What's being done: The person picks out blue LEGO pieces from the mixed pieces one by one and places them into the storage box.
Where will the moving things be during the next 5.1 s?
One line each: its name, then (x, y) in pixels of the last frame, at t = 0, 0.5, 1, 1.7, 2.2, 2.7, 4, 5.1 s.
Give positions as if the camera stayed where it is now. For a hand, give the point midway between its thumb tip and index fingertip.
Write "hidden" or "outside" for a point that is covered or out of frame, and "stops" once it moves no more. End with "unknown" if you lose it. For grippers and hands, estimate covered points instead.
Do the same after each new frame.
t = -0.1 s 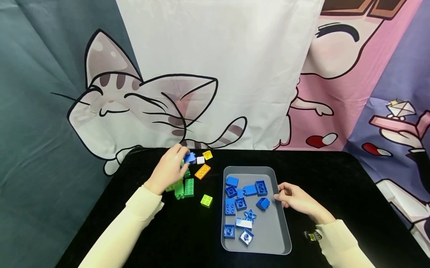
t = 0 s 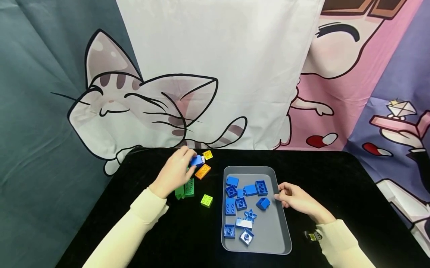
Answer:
large blue LEGO brick: (197, 161) (234, 183) (250, 195) (254, 201) (257, 199) stops
square blue LEGO brick: (263, 204) (263, 204) (263, 204) (267, 205) (271, 206) stops
left hand: (194, 162) (234, 184) (251, 195) (257, 198) (238, 185) (208, 168) (176, 162) (176, 163)

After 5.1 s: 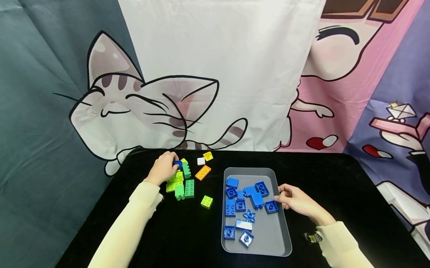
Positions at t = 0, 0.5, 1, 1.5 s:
small flat blue LEGO piece: (177, 164) (187, 161) (224, 181) hidden
left hand: (176, 163) (186, 163) (223, 180) (247, 194)

